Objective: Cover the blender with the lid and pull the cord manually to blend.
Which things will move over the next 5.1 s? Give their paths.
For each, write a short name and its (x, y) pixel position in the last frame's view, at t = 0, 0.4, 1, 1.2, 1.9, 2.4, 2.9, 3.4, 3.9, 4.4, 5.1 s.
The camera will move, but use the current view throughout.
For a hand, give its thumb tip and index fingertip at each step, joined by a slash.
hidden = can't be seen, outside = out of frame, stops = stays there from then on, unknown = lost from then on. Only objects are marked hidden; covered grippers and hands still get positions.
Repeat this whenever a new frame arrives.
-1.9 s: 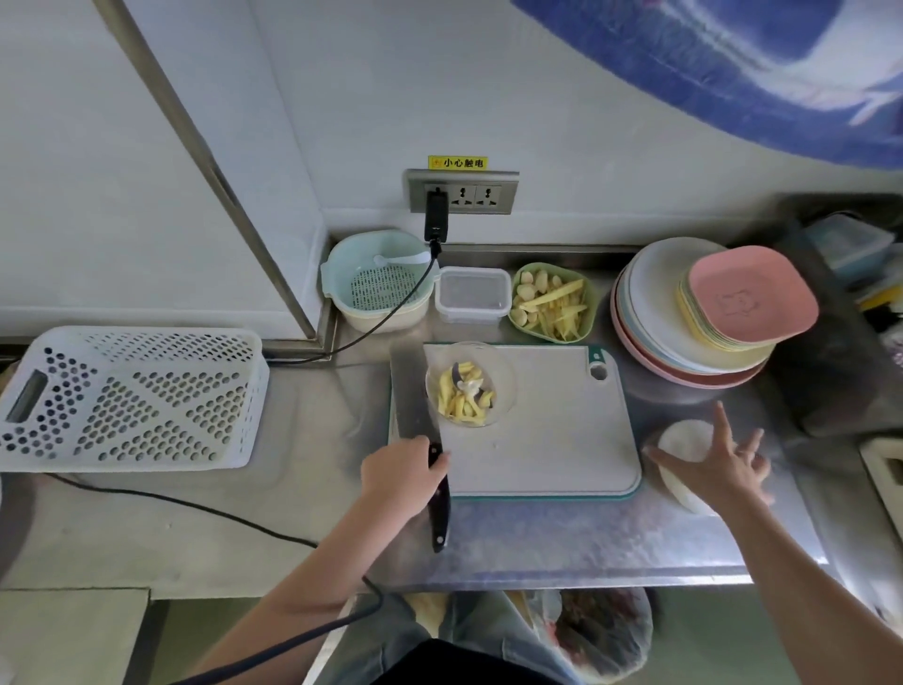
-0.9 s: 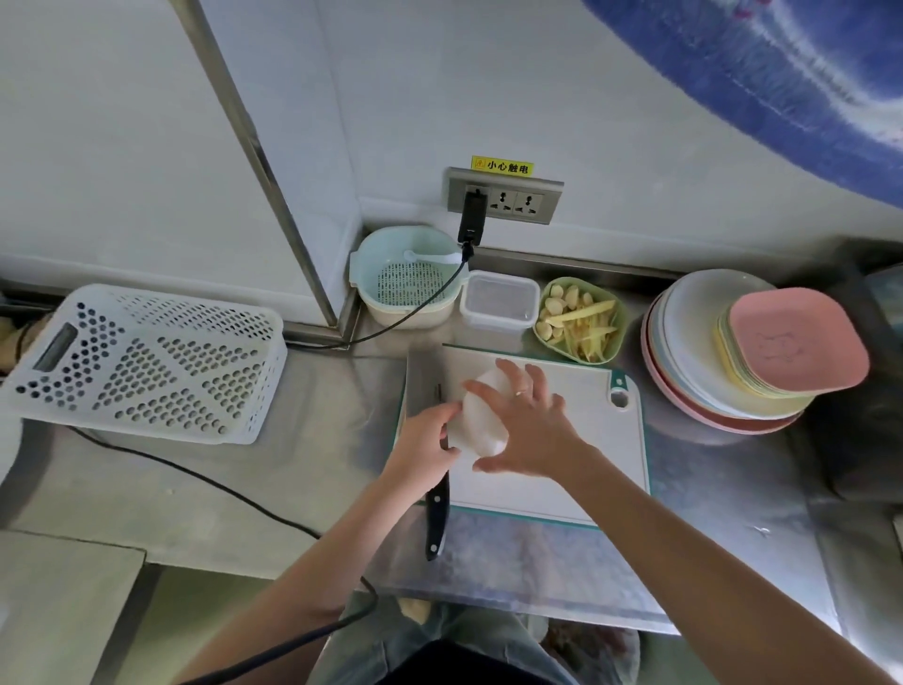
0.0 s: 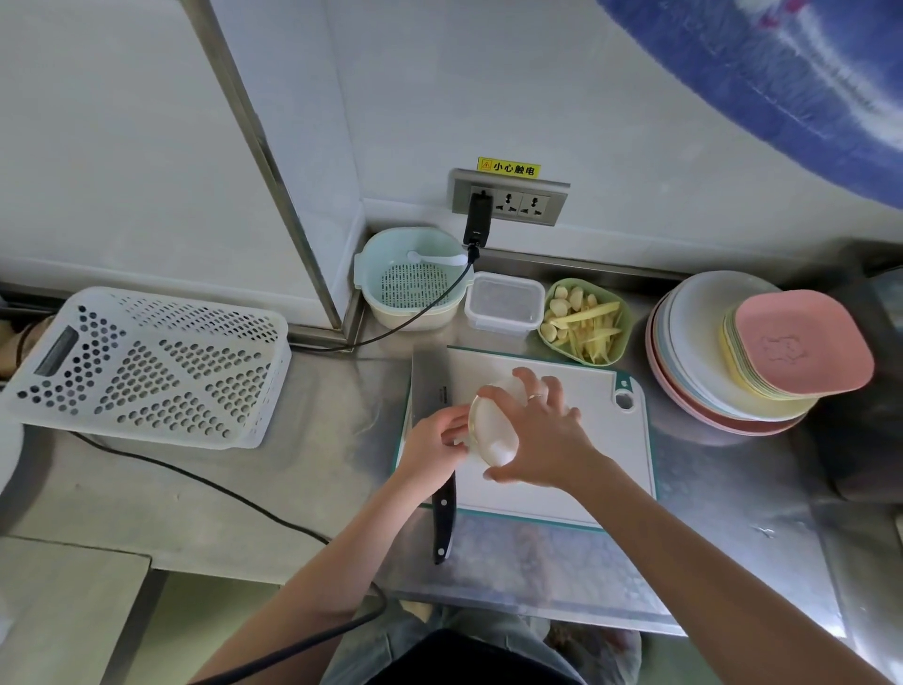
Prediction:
white round pull-cord blender lid: (502, 422) (501, 417) (509, 418) (506, 383) (463, 399) (483, 372) (547, 408) (518, 407) (520, 407) (523, 419) (526, 423)
clear blender bowl with ginger: (488, 429) (487, 426) (501, 432) (495, 406) (466, 410) (476, 394) (538, 422) (513, 426) (515, 428) hidden hidden
left hand: (456, 452)/(476, 411) (454, 451)/(471, 410) (467, 423)/(475, 405) (473, 366)/(510, 380) (456, 346)/(499, 387) (444, 347)/(500, 366) (550, 387)/(530, 384) (486, 462)/(551, 376) (488, 461)/(562, 404) (489, 458)/(561, 402) (497, 468)/(562, 401)
right hand: (487, 476)/(480, 390) (481, 467)/(474, 385) (484, 460)/(487, 382) (472, 421)/(486, 333) (431, 430)/(419, 349) (463, 427)/(507, 320) (568, 416)/(552, 403) (534, 453)/(544, 422) (540, 493)/(526, 473) (604, 682)/(609, 633) (595, 516)/(603, 545)

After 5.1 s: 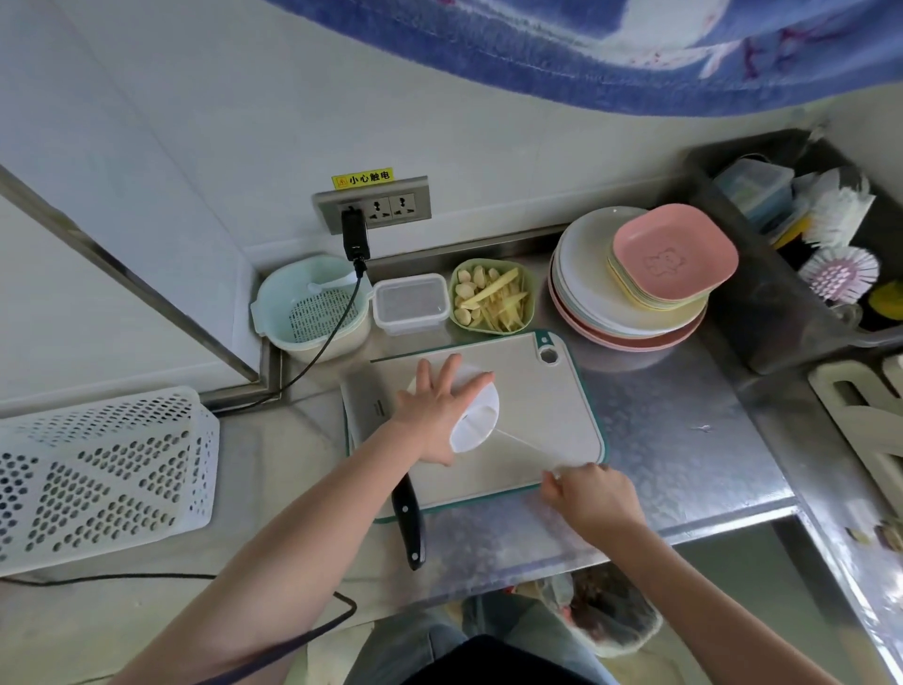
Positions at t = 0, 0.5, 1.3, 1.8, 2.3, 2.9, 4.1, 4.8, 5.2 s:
left hand: (446, 459)/(485, 376) (458, 457)/(487, 371) (456, 456)/(487, 369) (464, 455)/(487, 369) (476, 451)/(488, 364) (468, 454)/(487, 365) (471, 457)/(486, 363) stops
right hand: (546, 470)/(564, 494) (488, 438)/(501, 457) (481, 427)/(493, 448) (496, 436)/(500, 451) (506, 439)/(507, 454) (549, 439)/(550, 458) (595, 444)/(591, 454) (495, 441)/(502, 452) (507, 440)/(510, 446)

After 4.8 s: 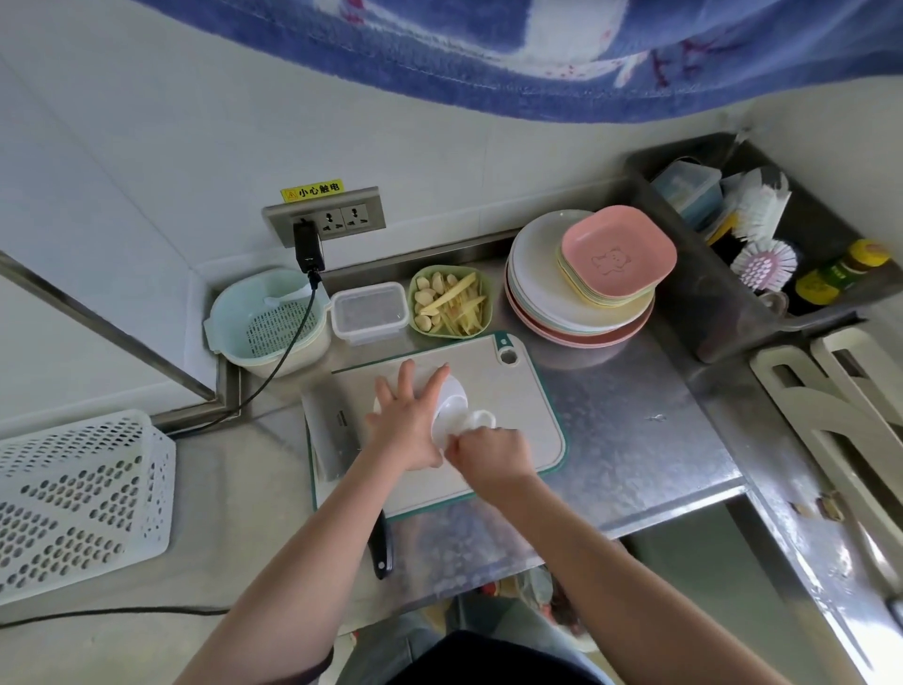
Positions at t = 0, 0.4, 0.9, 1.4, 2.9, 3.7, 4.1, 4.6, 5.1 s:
right hand: (457, 443)/(466, 453) (469, 440)/(473, 447) (484, 450)/(484, 451) (500, 447)/(501, 442) (530, 438)/(528, 444) (585, 458)/(582, 465) (527, 431)/(526, 448) (554, 452)/(551, 461) (577, 448)/(574, 452)

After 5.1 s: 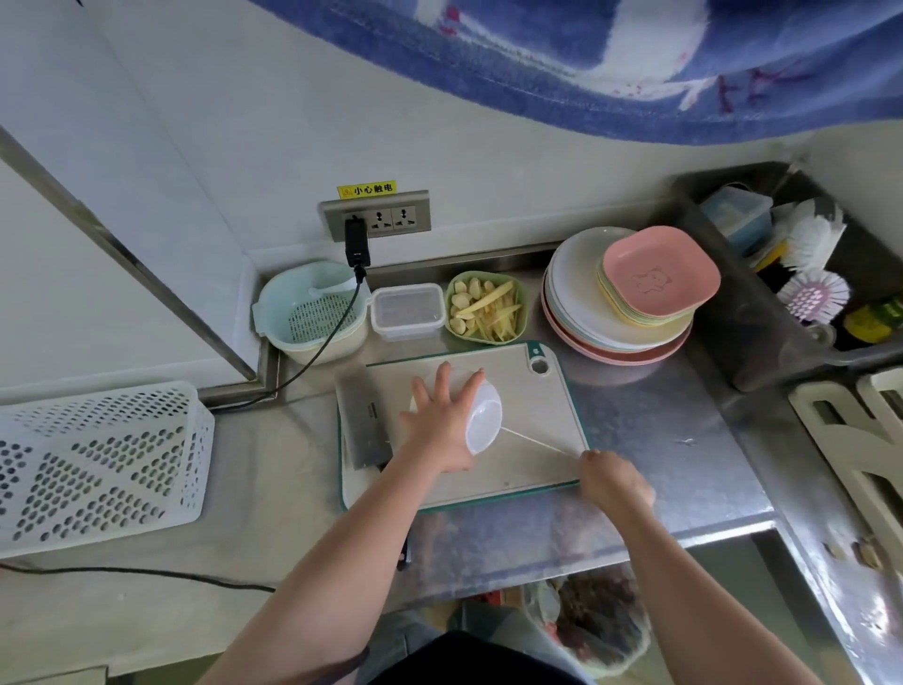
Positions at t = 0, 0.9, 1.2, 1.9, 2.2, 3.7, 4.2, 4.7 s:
white round pull-cord blender lid: (457, 414) (457, 413) (458, 413) (475, 340) (509, 232) (592, 243) (520, 300) (472, 346)
clear blender bowl with ginger: hidden hidden hidden (477, 364) (504, 274) (572, 295) (507, 334) (467, 377)
left hand: (465, 461)/(478, 371) (465, 465)/(476, 373) (464, 462)/(477, 371) (496, 392)/(476, 293) (463, 234)/(467, 208) (511, 283)/(521, 238) (478, 281)/(481, 300) (453, 325)/(444, 323)
right hand: (602, 462)/(597, 467) (640, 467)/(635, 477) (558, 432)/(563, 455) (503, 351)/(502, 364) (581, 226)/(564, 219) (576, 266)/(547, 260) (577, 292)/(539, 293) (523, 340)/(511, 349)

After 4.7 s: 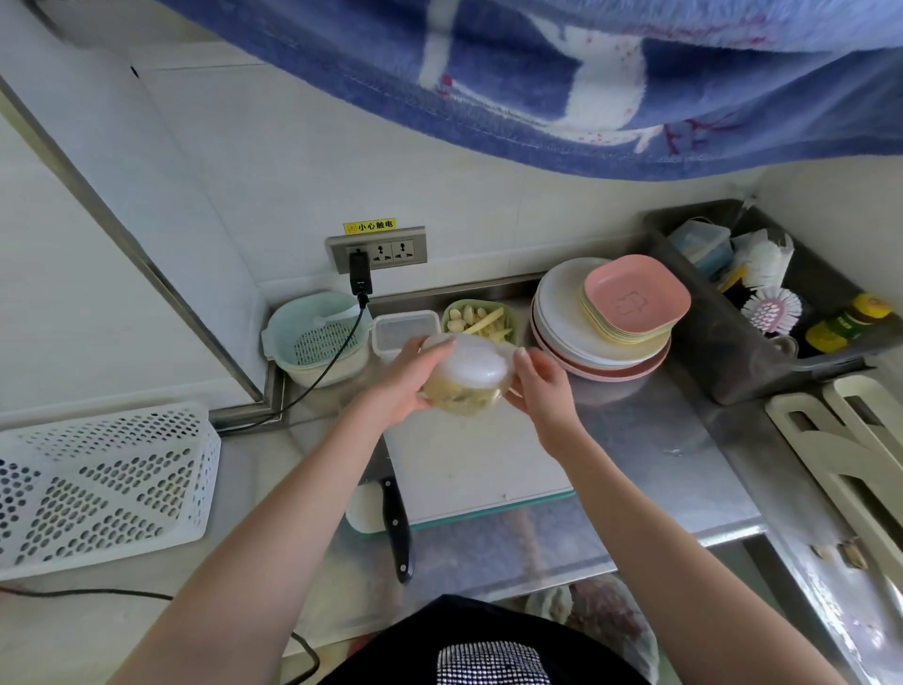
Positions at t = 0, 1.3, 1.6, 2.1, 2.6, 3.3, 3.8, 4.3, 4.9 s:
white round pull-cord blender lid: (468, 360) (455, 418) stops
left hand: (451, 341)/(442, 341) (453, 465)/(489, 397) (470, 463)/(489, 398) (468, 462)/(488, 400) (464, 463)/(488, 400) stops
right hand: (515, 353)/(504, 361) (595, 450)/(599, 453) (526, 442)/(535, 449) (585, 449)/(592, 455) (613, 462)/(616, 456) (520, 437)/(527, 453) (605, 457)/(609, 468) (611, 457)/(618, 465) (499, 433)/(511, 452)

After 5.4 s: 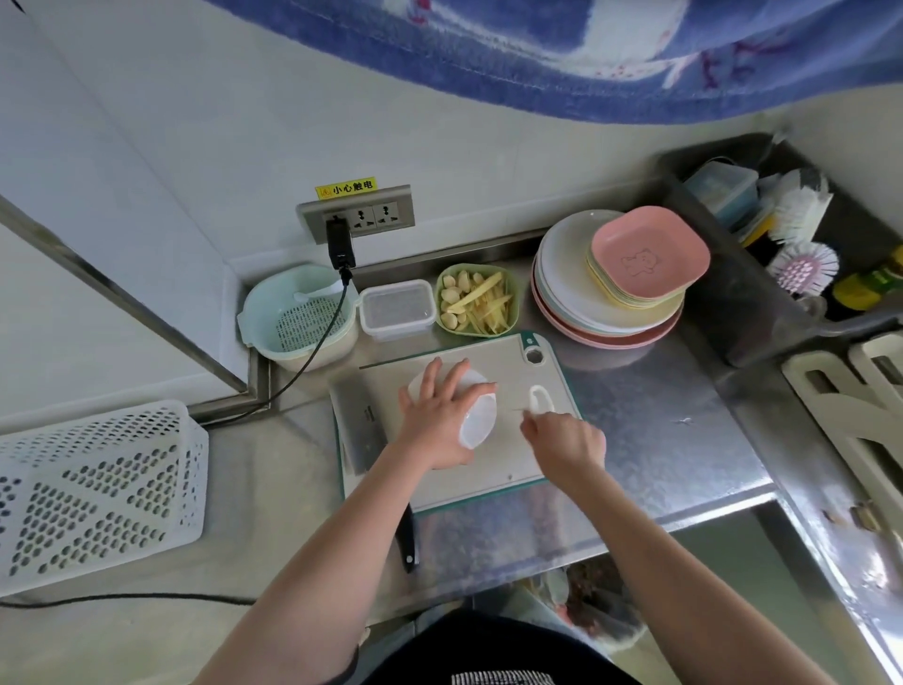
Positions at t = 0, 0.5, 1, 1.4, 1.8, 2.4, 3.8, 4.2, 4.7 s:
clear blender bowl with ginger: hidden hidden hidden hidden hidden hidden (464, 406) (450, 416) (444, 426)
left hand: (464, 454)/(490, 387) (466, 458)/(492, 388) (471, 456)/(493, 386) (468, 457)/(493, 386) (467, 457)/(493, 387) (469, 458)/(492, 385) (488, 439)/(442, 341) (421, 430)/(391, 398) (399, 378)/(455, 386)
right hand: (528, 413)/(540, 430) (583, 428)/(589, 444) (616, 434)/(618, 450) (593, 423)/(603, 442) (539, 418)/(551, 436) (616, 422)/(622, 428) (486, 393)/(502, 364) (421, 442)/(417, 355) (425, 429)/(423, 350)

